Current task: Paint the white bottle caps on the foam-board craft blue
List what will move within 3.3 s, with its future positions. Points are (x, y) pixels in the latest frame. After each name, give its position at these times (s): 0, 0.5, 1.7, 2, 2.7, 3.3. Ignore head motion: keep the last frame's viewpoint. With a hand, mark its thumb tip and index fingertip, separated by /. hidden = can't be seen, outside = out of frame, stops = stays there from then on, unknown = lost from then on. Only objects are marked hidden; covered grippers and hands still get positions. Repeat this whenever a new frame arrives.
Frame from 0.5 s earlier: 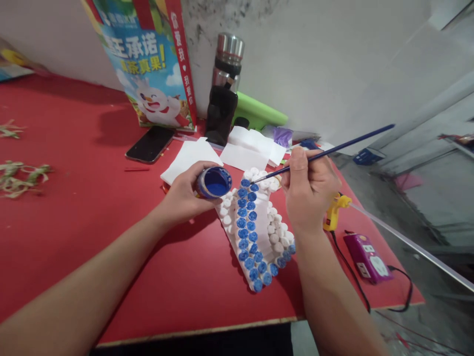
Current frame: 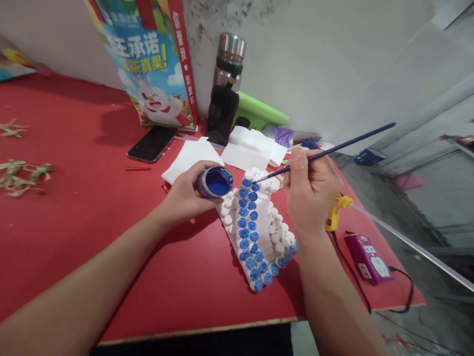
long blue paintbrush: (324, 153) (308, 160) (315, 161) (325, 157) (327, 156) (321, 153)
right hand: (295, 151)/(287, 168) (272, 160)/(271, 173) (275, 161)/(272, 178) (285, 158)/(279, 174) (287, 156)/(283, 173) (285, 155)/(282, 171)

